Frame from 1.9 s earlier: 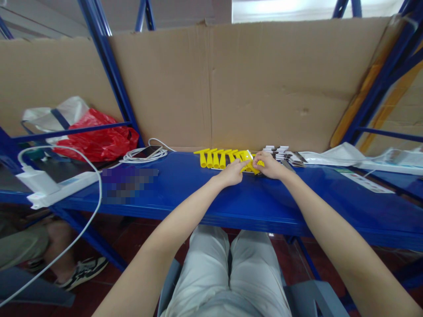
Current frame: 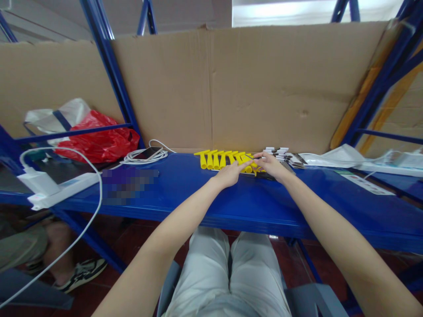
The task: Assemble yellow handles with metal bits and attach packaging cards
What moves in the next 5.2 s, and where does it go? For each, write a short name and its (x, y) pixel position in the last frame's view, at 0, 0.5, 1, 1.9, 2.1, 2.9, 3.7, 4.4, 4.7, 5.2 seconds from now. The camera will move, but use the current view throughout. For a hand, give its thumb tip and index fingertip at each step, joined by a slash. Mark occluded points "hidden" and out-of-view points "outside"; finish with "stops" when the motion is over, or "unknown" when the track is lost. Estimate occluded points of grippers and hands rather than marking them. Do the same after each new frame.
yellow T-shaped scraper handle: (243, 164) (232, 170) (233, 171) (233, 172) (233, 172) (234, 173) stops
small metal screw: hidden hidden hidden hidden hidden hidden (263, 153) (254, 157) (253, 159) hidden
left hand: (237, 171)/(250, 161) (239, 167)/(240, 147) (242, 167)/(238, 147) (243, 168)/(241, 148) (243, 168)/(241, 149) (244, 169)/(241, 150) (247, 172)/(246, 154) (249, 174)/(248, 155) stops
right hand: (253, 160)/(252, 157) (285, 164)/(281, 165) (285, 169)/(282, 169) (284, 170)/(282, 171) (283, 171)/(282, 171) (284, 171)/(282, 170) (262, 151)/(263, 153) (252, 157)/(252, 159) stops

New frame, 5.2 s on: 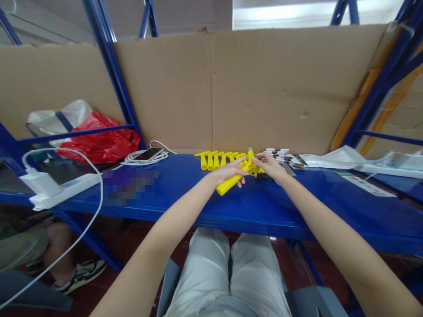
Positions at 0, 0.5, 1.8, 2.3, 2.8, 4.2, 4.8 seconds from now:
yellow T-shaped scraper handle: (237, 176) (236, 175) (229, 170) (228, 170) stops
black and yellow screwdriver: (265, 177) (265, 177) (272, 159) (284, 154) (301, 151) hidden (294, 150)
left hand: (248, 175)/(250, 155) (248, 173)/(249, 155) (236, 163)/(228, 148) (236, 163)/(228, 148) (238, 165)/(231, 151) (237, 168)/(233, 153) (238, 168)/(234, 153)
right hand: (250, 158)/(253, 158) (252, 156)/(251, 157) (276, 156)/(283, 157) (299, 140)/(306, 146) (328, 139)/(334, 144) unknown

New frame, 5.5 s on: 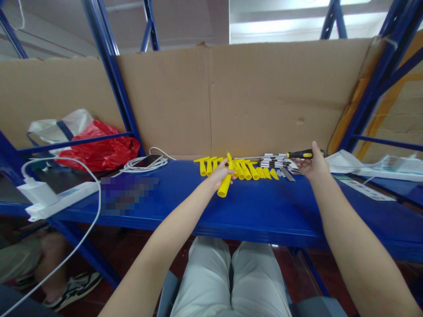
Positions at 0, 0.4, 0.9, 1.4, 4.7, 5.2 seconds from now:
black and yellow screwdriver: (284, 156) (281, 156) (280, 153) (278, 155) (275, 156) (275, 157)

